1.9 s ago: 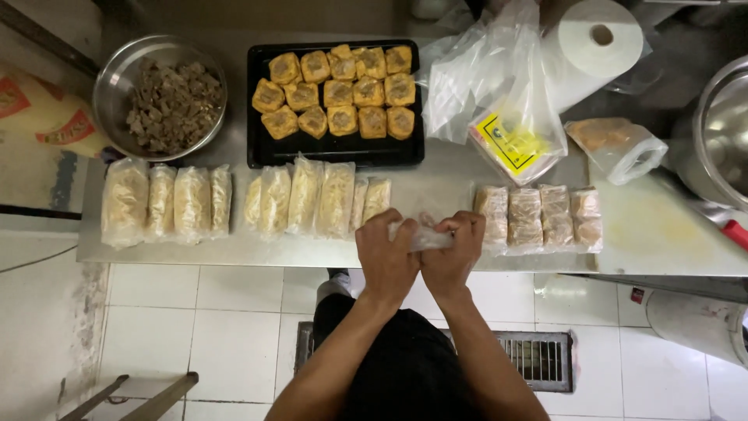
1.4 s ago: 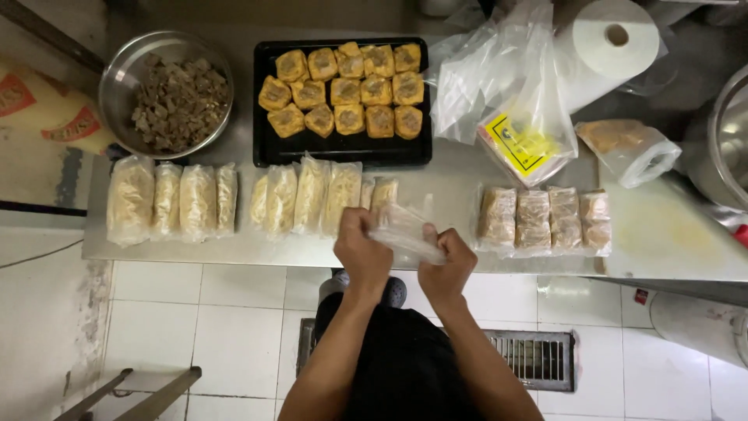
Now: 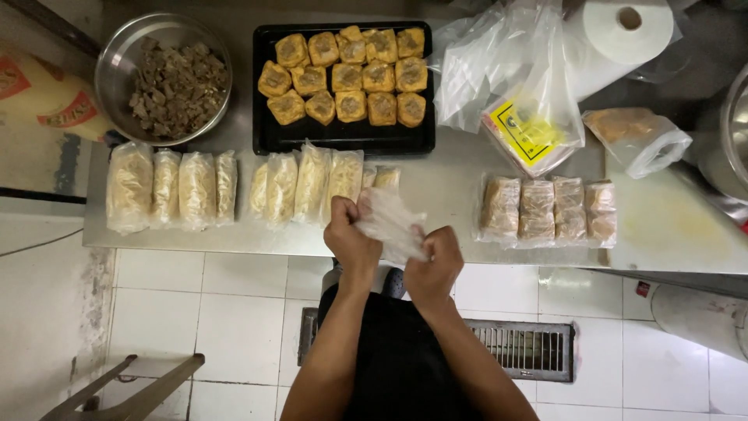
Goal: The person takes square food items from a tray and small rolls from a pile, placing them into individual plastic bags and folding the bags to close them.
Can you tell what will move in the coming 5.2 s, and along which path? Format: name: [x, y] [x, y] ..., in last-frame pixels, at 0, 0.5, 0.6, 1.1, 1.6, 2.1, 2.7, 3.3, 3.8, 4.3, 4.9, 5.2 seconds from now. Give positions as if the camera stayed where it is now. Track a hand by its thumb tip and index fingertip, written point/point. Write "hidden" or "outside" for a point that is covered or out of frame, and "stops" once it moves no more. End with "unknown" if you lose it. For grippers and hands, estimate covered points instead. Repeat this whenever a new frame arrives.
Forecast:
clear plastic bag, initially empty: [392, 225] [390, 215] [391, 208] [406, 210] [457, 178] [449, 192] [442, 192] [423, 199] [438, 199] [427, 190] [429, 188] [437, 189]
square stuffed tofu piece: [410, 110] [410, 110] [410, 110] [409, 104] [464, 192] [450, 189] [446, 184] [445, 182] [444, 181] [434, 179] [436, 178] [450, 177]
square stuffed tofu piece: [382, 109] [382, 109] [382, 109] [382, 109] [382, 109] [382, 109] [382, 109] [382, 109] [439, 143] [417, 194] [418, 195] [421, 189]
left hand: [363, 204]/[358, 221] [359, 227]/[358, 207] [354, 216]/[354, 204] [378, 209]/[374, 189] [430, 179]/[432, 167] [432, 218]/[440, 202] [430, 234]/[435, 210] [429, 222]/[428, 208] [420, 213]/[417, 203] [428, 219]/[435, 217] [424, 220]/[427, 220] [430, 216]/[425, 200]
right hand: [423, 230]/[426, 258] [403, 218]/[410, 201] [409, 218]/[401, 173] [400, 122]/[426, 96] [467, 214]/[472, 178] [454, 214]/[459, 212] [458, 211]/[464, 188] [396, 132]/[417, 112] [447, 154]/[451, 136] [431, 221]/[435, 222] [430, 235]/[439, 239] [440, 220]/[448, 215]

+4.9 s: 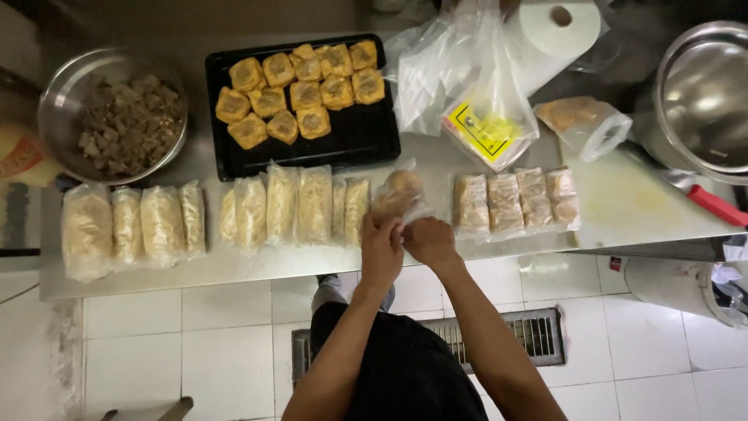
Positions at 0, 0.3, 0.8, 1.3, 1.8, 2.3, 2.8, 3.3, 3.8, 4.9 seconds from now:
clear plastic bag, initially empty: [399, 195] [406, 195] [411, 204] [401, 193] [420, 189] [438, 180] [431, 180] [430, 190] [429, 189] [420, 192]
square stuffed tofu piece: [404, 185] [417, 182] [416, 181] [415, 179] [424, 192] hidden hidden hidden hidden hidden
square stuffed tofu piece: [389, 203] [391, 197] [389, 190] [386, 184] [408, 198] hidden hidden hidden hidden hidden
left hand: [398, 227]/[401, 227] [403, 223]/[396, 207] [401, 203]/[408, 183] [386, 211]/[382, 203] [399, 182]/[394, 177] [422, 175]/[419, 169] [392, 158]/[393, 154] [399, 154]/[425, 152] [399, 175]/[410, 170] [404, 215]/[398, 223]
right hand: [406, 241]/[415, 244] [414, 225]/[421, 219] [419, 202]/[409, 165] [423, 206]/[428, 197] [443, 184]/[448, 161] [463, 166]/[464, 169] [486, 171]/[479, 161] [493, 173]/[470, 171] [479, 226]/[504, 150] [436, 224]/[434, 234]

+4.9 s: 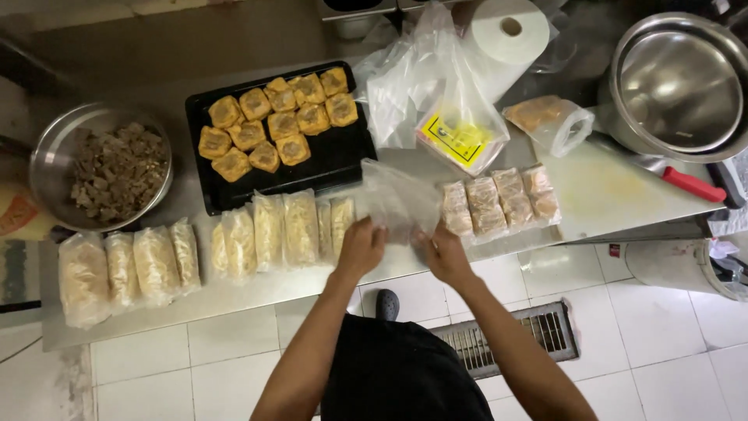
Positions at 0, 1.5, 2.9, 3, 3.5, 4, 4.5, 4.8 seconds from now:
clear plastic bag, initially empty: [399, 205] [410, 230] [415, 239] [420, 238] [529, 209] [575, 202] stops
clear plastic bag prefilled with tofu: [549, 123] [549, 123] [549, 123] [549, 123] [549, 123] [549, 123] [547, 120] [490, 172]
left hand: [387, 229]/[382, 238] [387, 220]/[385, 208] [401, 221]/[393, 227] [406, 220]/[395, 229] [531, 185]/[512, 171] [446, 205]/[441, 200] [482, 171]/[479, 174] [470, 166]/[463, 165]
right hand: [418, 234]/[417, 244] [425, 236]/[426, 237] [419, 257]/[430, 259] [426, 260]/[436, 259] [530, 228]/[546, 214] [599, 166]/[618, 145] [578, 102]/[580, 100] [530, 147]/[537, 148]

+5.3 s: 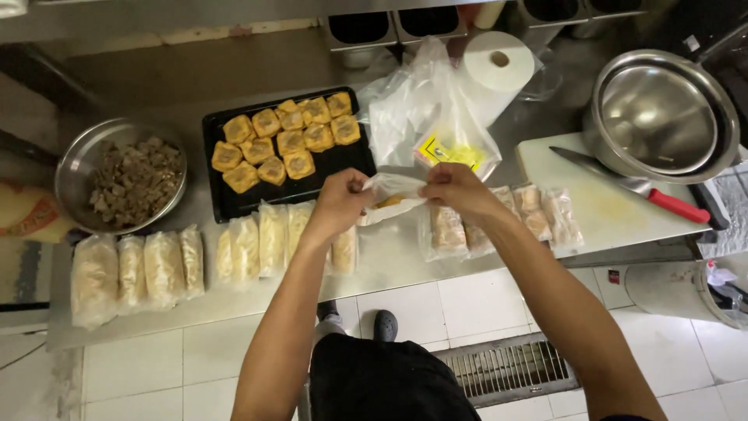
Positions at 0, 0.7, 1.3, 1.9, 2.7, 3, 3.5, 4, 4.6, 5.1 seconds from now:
clear plastic bag prefilled with tofu: [392, 198] [400, 206] [396, 208] [404, 223] [393, 211] [399, 192] [399, 221] [404, 207] [397, 234] [395, 240]
left hand: [373, 196]/[370, 189] [374, 195]/[383, 185] [366, 200]/[376, 201] [367, 210]/[370, 209] [380, 230]/[379, 235] [365, 210]/[369, 212] [379, 233]/[376, 218] [372, 210]/[376, 207] [375, 233]/[371, 233] [378, 230]/[374, 226]
right hand: [419, 192]/[427, 182] [420, 200]/[429, 192] [442, 205]/[423, 206] [443, 217]/[462, 207] [418, 219]/[414, 227] [419, 222]/[413, 223] [408, 238]/[411, 240] [425, 230]/[424, 223] [407, 247]/[409, 249] [412, 243]/[415, 239]

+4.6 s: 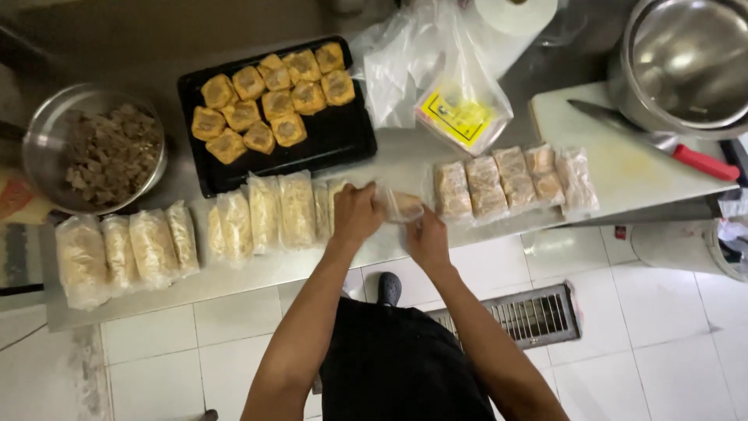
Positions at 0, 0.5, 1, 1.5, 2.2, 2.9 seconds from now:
clear plastic bag prefilled with tofu: [400, 203] [397, 209] [438, 213] [498, 212] [579, 176] [569, 161]
left hand: [376, 203]/[371, 203] [379, 198]/[375, 194] [420, 188]/[418, 191] [485, 192]/[473, 197] [429, 193]/[429, 189] [313, 257]/[318, 256]
right hand: [410, 217]/[413, 218] [415, 211]/[419, 207] [459, 216]/[453, 209] [491, 218]/[496, 190] [552, 170]/[569, 154] [454, 94]/[479, 63]

